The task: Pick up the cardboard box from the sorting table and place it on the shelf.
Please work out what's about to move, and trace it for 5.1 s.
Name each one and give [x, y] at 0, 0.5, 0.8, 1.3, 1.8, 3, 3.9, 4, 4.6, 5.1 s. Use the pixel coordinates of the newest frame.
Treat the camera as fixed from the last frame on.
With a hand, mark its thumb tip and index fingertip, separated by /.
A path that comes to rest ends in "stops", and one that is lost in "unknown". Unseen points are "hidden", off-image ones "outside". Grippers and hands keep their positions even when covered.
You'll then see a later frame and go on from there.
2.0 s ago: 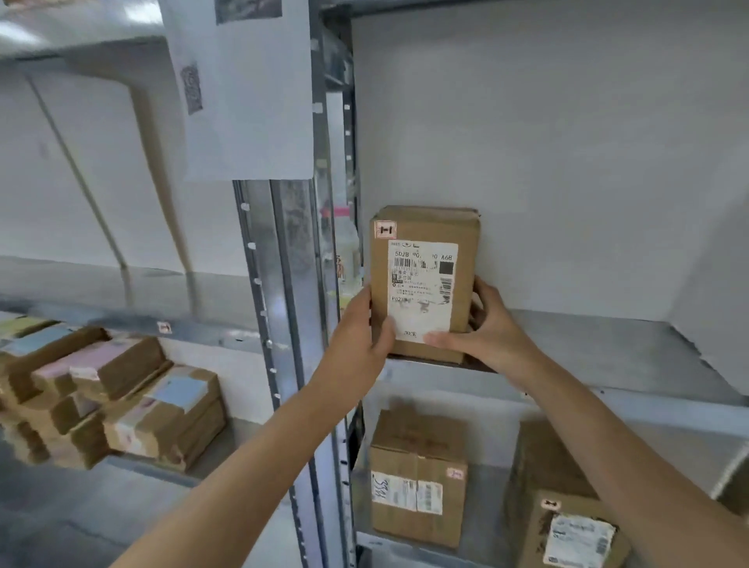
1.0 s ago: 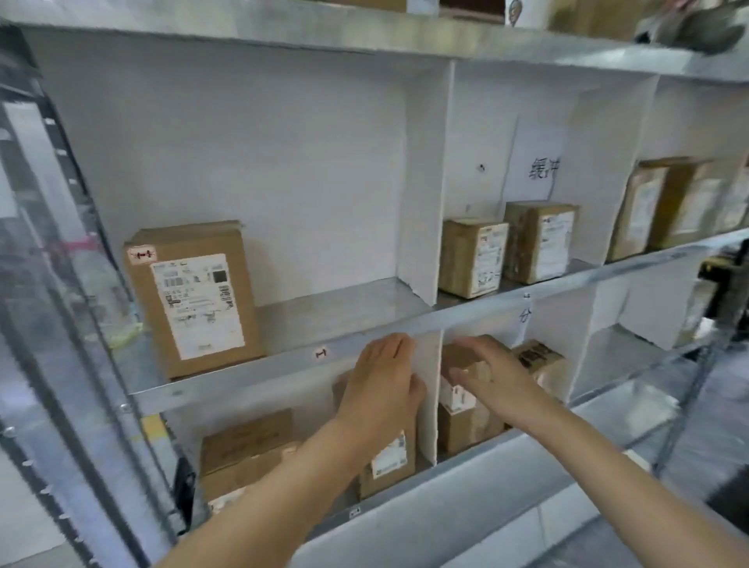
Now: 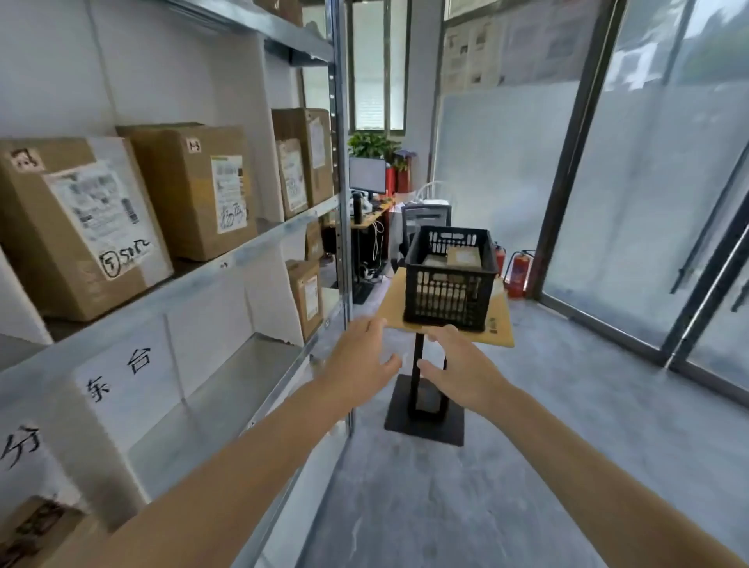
cardboard box tagged 2-3: [463, 259] [463, 259] [463, 259] [463, 259] [463, 259] [463, 220] [455, 203] [450, 202] [373, 225] [254, 347]
left hand: [400, 349]/[387, 318] [459, 273]/[453, 257] [472, 249]/[466, 237] [459, 236]/[455, 229] [454, 243]/[451, 239] [457, 215]/[453, 203] [452, 199]/[444, 195] [448, 198]/[438, 197] [359, 215]/[348, 220] [226, 360]/[207, 375]
right hand: [417, 358]/[420, 327] [480, 287]/[485, 270] [499, 252]/[503, 241] [481, 240]/[486, 234] [458, 256]/[462, 262] [466, 213]/[475, 206] [462, 200]/[464, 193] [458, 205]/[455, 202] [386, 229]/[366, 223] [278, 333]/[228, 330]

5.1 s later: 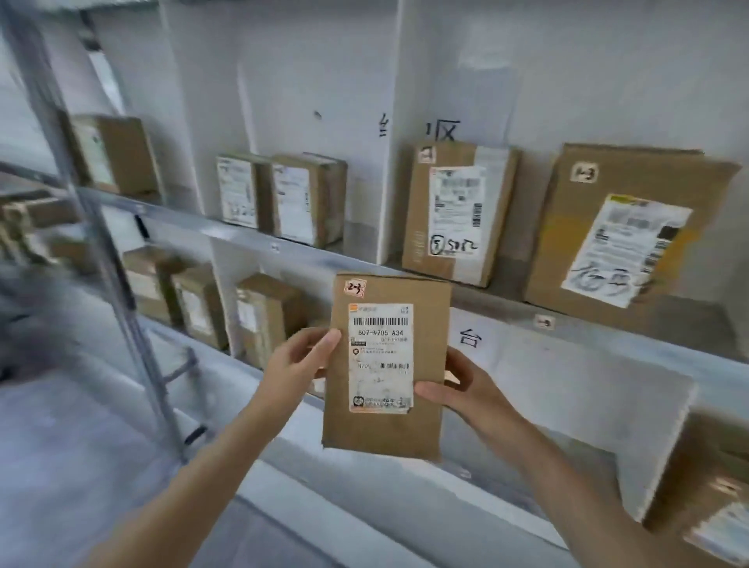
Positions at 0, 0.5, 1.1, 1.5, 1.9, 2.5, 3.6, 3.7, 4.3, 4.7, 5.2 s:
cardboard box tagged 2-3: [385, 365] [169, 268] [108, 231] [111, 257] [180, 279] [357, 405] [445, 382] [444, 382] [432, 386] stops
left hand: [337, 335]/[343, 336] [104, 259]/[130, 268] [57, 222]/[83, 230] [79, 245]/[99, 254] [162, 266]/[180, 274] [345, 379]/[354, 376] [423, 385]/[423, 370] [428, 395]/[422, 370] [407, 406]/[410, 377] [408, 379]/[398, 346] [498, 433]/[511, 386]
right hand: [414, 387]/[421, 347] [195, 281]/[207, 261] [127, 244]/[152, 232] [127, 275]/[165, 257] [190, 302]/[238, 286] [366, 446]/[412, 421] [452, 419]/[475, 391] [452, 422]/[476, 391] [436, 428]/[465, 399] [445, 432]/[484, 410] [542, 471]/[560, 445]

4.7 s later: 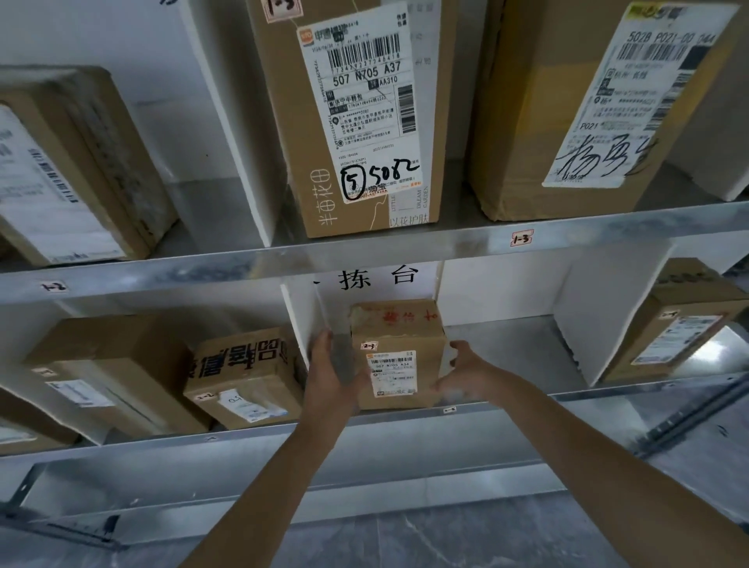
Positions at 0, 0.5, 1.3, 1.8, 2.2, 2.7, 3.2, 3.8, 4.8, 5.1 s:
left hand: [372, 364]/[338, 329] [519, 392]/[511, 331] outside outside outside outside outside outside outside outside
right hand: [428, 391]/[449, 341] [567, 402]/[562, 358] outside outside outside outside outside outside outside outside

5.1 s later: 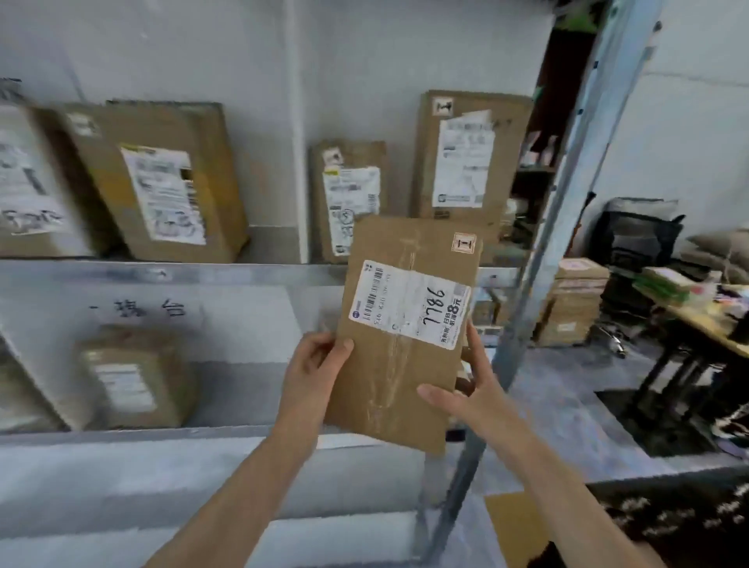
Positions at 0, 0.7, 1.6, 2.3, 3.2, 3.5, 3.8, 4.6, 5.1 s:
tall taped cardboard box marked 7786: [404, 333] outside outside outside outside outside hidden hidden hidden
left hand: [351, 341]/[347, 344] outside outside outside outside outside outside [310, 533]/[373, 465] outside/[703, 544]
right hand: [419, 393]/[460, 317] outside outside outside outside outside outside outside/[403, 556] outside

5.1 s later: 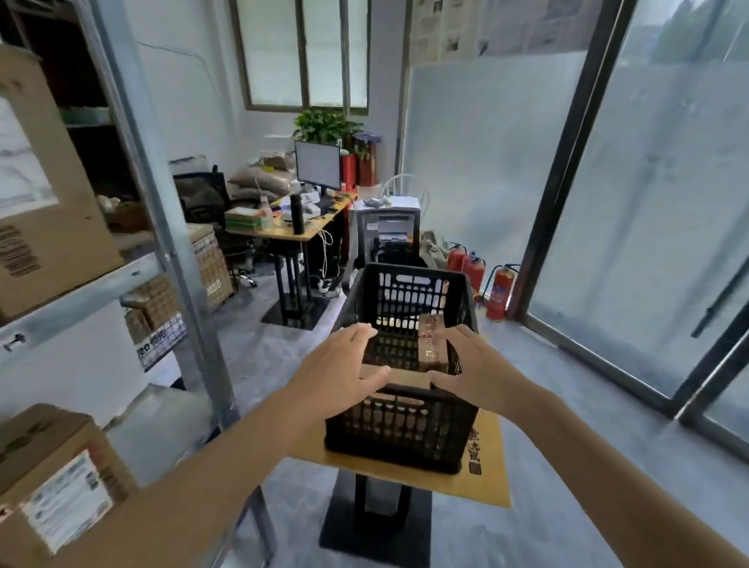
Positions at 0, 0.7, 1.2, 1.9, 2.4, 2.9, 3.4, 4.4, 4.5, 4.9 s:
cardboard box with barcode and handwritten label, tagged 2-4: [396, 379] [396, 379] [389, 401] [408, 326] [399, 292] [402, 291] [400, 280] [420, 253] [417, 250] [411, 250]
left hand: [392, 364]/[380, 323] [387, 342]/[384, 323] [379, 380]/[360, 361] [383, 296]/[371, 306] [363, 296]/[361, 284] [363, 293]/[362, 290] [376, 291]/[365, 278] [392, 269]/[377, 277] [394, 269]/[375, 275] [377, 270]/[370, 267]
right hand: [425, 373]/[431, 331] [409, 367]/[419, 341] [406, 387]/[434, 372] [436, 297]/[448, 317] [430, 294]/[430, 303] [444, 304]/[444, 316] [435, 308]/[439, 301] [427, 275]/[428, 283] [414, 278]/[416, 284] [414, 280]/[423, 279]

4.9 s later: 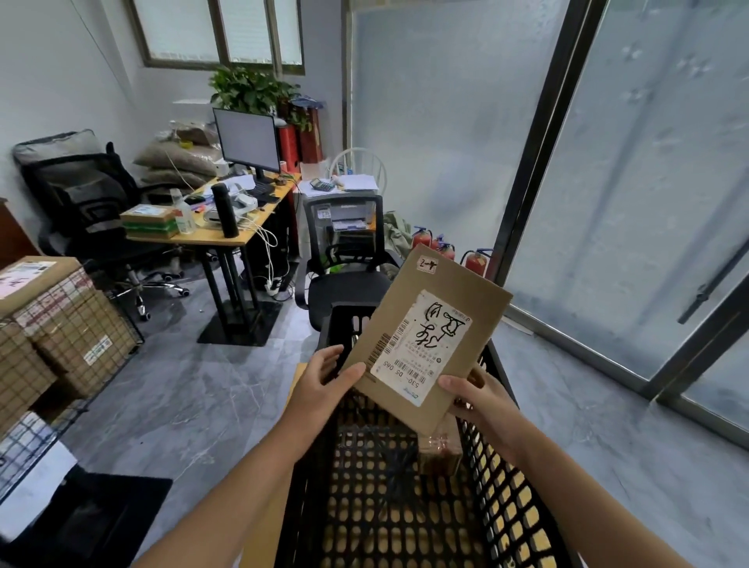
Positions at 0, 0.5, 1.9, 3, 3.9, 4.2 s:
cardboard box with barcode and handwritten label, tagged 2-4: [431, 338] [406, 349] outside outside outside outside
left hand: [365, 365]/[348, 344] [351, 395]/[345, 371] unknown
right hand: [437, 385]/[439, 358] [449, 402]/[425, 355] outside outside [279, 466]/[265, 424] [428, 400]/[423, 363]

